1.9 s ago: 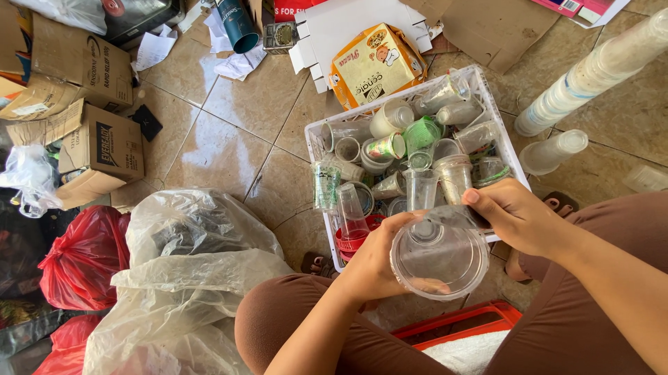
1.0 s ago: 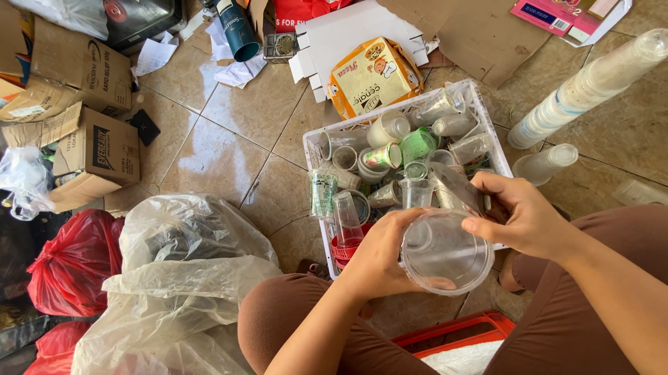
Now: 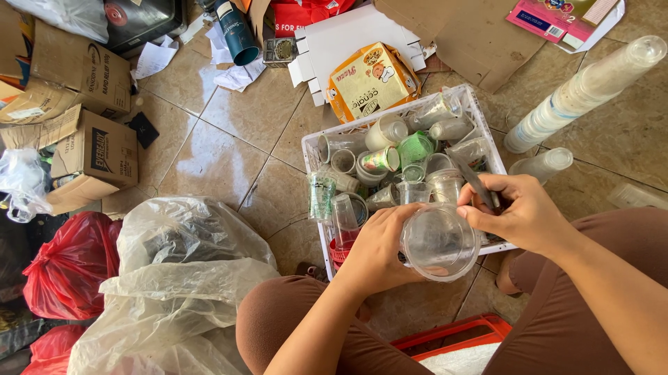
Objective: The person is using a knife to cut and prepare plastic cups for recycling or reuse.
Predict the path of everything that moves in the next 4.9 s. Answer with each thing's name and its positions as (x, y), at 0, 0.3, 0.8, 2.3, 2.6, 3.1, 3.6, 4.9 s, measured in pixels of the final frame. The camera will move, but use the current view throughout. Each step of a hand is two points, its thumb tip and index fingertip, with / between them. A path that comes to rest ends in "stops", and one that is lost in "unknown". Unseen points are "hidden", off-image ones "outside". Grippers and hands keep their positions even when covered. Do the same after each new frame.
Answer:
clear plastic cup: (440, 242) (440, 240) (428, 229) (444, 241) (444, 234) (441, 233) (438, 231) (434, 227)
dark-handled knife: (480, 190) (484, 190) (488, 166) (479, 223) (489, 221) (492, 214) (493, 214) (491, 226)
left hand: (437, 273)/(423, 205) (438, 272)/(422, 204) (423, 261)/(409, 197) (453, 287)/(428, 202) (453, 282)/(428, 196) (448, 283)/(425, 192) (448, 280)/(422, 190) (443, 278)/(416, 186)
right hand: (465, 218)/(464, 211) (467, 214)/(467, 213) (475, 196)/(468, 183) (497, 213)/(470, 220) (509, 215)/(483, 222) (513, 211)/(486, 222) (504, 224)/(490, 234) (498, 229)/(496, 249)

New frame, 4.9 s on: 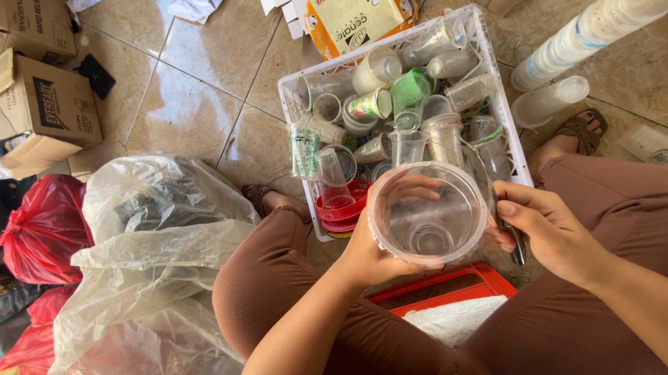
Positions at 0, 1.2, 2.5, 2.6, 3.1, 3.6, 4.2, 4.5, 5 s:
clear plastic cup: (428, 215) (438, 216) (405, 193) (407, 194) (442, 210) (432, 202) (435, 203) (434, 202) (422, 197)
dark-handled knife: (493, 203) (507, 189) (486, 191) (486, 190) (508, 181) (501, 184) (504, 180) (501, 183) (490, 189)
left hand: (438, 270)/(406, 167) (445, 268)/(417, 168) (424, 248)/(383, 153) (426, 246)/(383, 154) (451, 259)/(425, 166) (443, 257)/(408, 158) (446, 254)/(410, 159) (445, 254)/(411, 159) (437, 243)/(399, 154)
right hand: (501, 206)/(497, 229) (517, 197)/(496, 203) (503, 202)/(497, 211) (502, 200)/(501, 216) (513, 187)/(505, 201) (509, 192)/(496, 204) (511, 187)/(502, 201) (509, 189)/(496, 202) (498, 195)/(494, 214)

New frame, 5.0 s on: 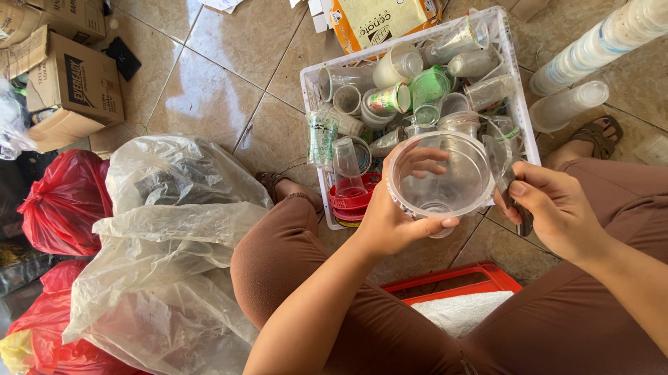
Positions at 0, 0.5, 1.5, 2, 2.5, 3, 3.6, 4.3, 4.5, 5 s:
clear plastic cup: (439, 181) (432, 175) (437, 175) (450, 181) (434, 172) (419, 165) (459, 182) (440, 169) (435, 167) (443, 174)
dark-handled knife: (505, 180) (502, 183) (501, 175) (511, 174) (497, 179) (488, 182) (521, 168) (506, 173) (505, 175) (510, 173)
left hand: (451, 226)/(419, 139) (446, 222)/(411, 135) (456, 213)/(417, 134) (467, 220)/(428, 141) (453, 205)/(418, 134) (435, 191)/(393, 124) (471, 225)/(419, 148) (458, 205)/(399, 138) (454, 201)/(394, 136) (464, 208)/(401, 138)
right hand: (513, 187)/(507, 205) (511, 189)/(509, 208) (511, 185)/(506, 201) (520, 180)/(508, 196) (508, 189)/(509, 205) (499, 189)/(502, 208) (528, 172)/(511, 183) (516, 179)/(506, 196) (516, 180)/(509, 199) (517, 180)/(506, 195)

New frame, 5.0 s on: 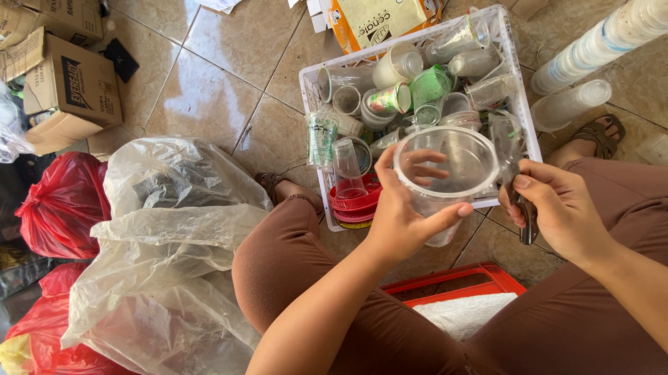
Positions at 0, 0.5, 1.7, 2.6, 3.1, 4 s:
clear plastic cup: (445, 177) (461, 185) (461, 179) (440, 172) (414, 160) (445, 170)
dark-handled knife: (511, 175) (525, 168) (523, 167) (504, 175) (486, 181) (508, 175)
left hand: (465, 211)/(402, 141) (478, 218)/(421, 153) (474, 212)/(416, 151) (456, 196)/(394, 146) (437, 179)/(374, 141) (465, 208)/(420, 136)
right hand: (519, 182)/(508, 197) (533, 173)/(518, 187) (531, 169)/(516, 184) (515, 179)/(508, 197) (498, 188)/(496, 210) (517, 178)/(505, 195)

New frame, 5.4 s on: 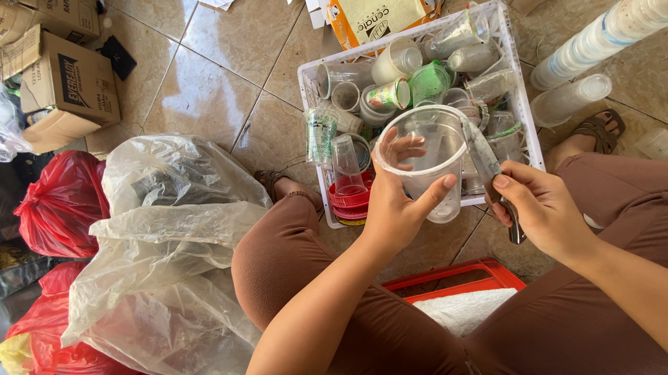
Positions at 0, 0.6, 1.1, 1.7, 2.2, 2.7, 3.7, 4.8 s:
clear plastic cup: (424, 156) (457, 167) (448, 162) (418, 145) (438, 156) (456, 161) (416, 140) (457, 162)
dark-handled knife: (488, 175) (515, 165) (506, 166) (483, 178) (495, 170) (511, 160) (483, 176) (514, 158)
left hand: (451, 183)/(397, 130) (475, 203)/(423, 136) (469, 198)/(414, 133) (446, 177)/(389, 120) (460, 190)/(401, 127) (461, 199)/(416, 137) (441, 174)/(376, 124) (466, 198)/(417, 145)
right hand: (500, 182)/(496, 204) (521, 171)/(504, 181) (511, 172)/(497, 189) (493, 183)/(492, 205) (502, 178)/(496, 194) (517, 167)/(506, 179) (493, 181)/(490, 202) (521, 163)/(504, 174)

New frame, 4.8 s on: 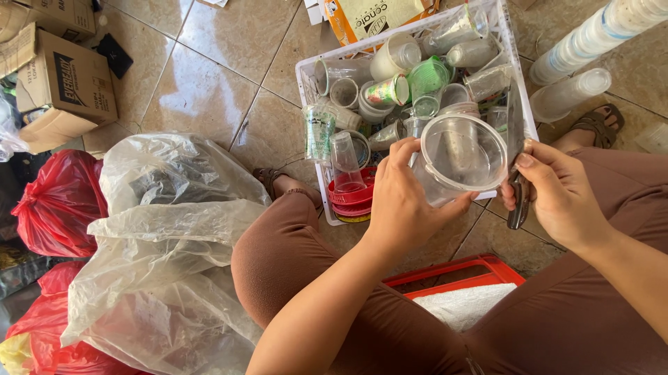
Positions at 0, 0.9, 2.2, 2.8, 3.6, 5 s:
clear plastic cup: (459, 158) (411, 133) (457, 151) (409, 133) (449, 143) (419, 133)
dark-handled knife: (516, 154) (479, 171) (513, 153) (478, 173) (513, 150) (497, 161)
left hand: (468, 195)/(418, 141) (438, 167)/(367, 119) (470, 192)/(411, 125) (437, 163)/(361, 114) (462, 189)/(399, 121) (443, 171)/(375, 115)
right hand: (522, 160)/(505, 171) (490, 179)/(486, 198) (518, 158)/(507, 173) (487, 181)/(482, 196) (518, 155)/(506, 169) (506, 166)/(500, 184)

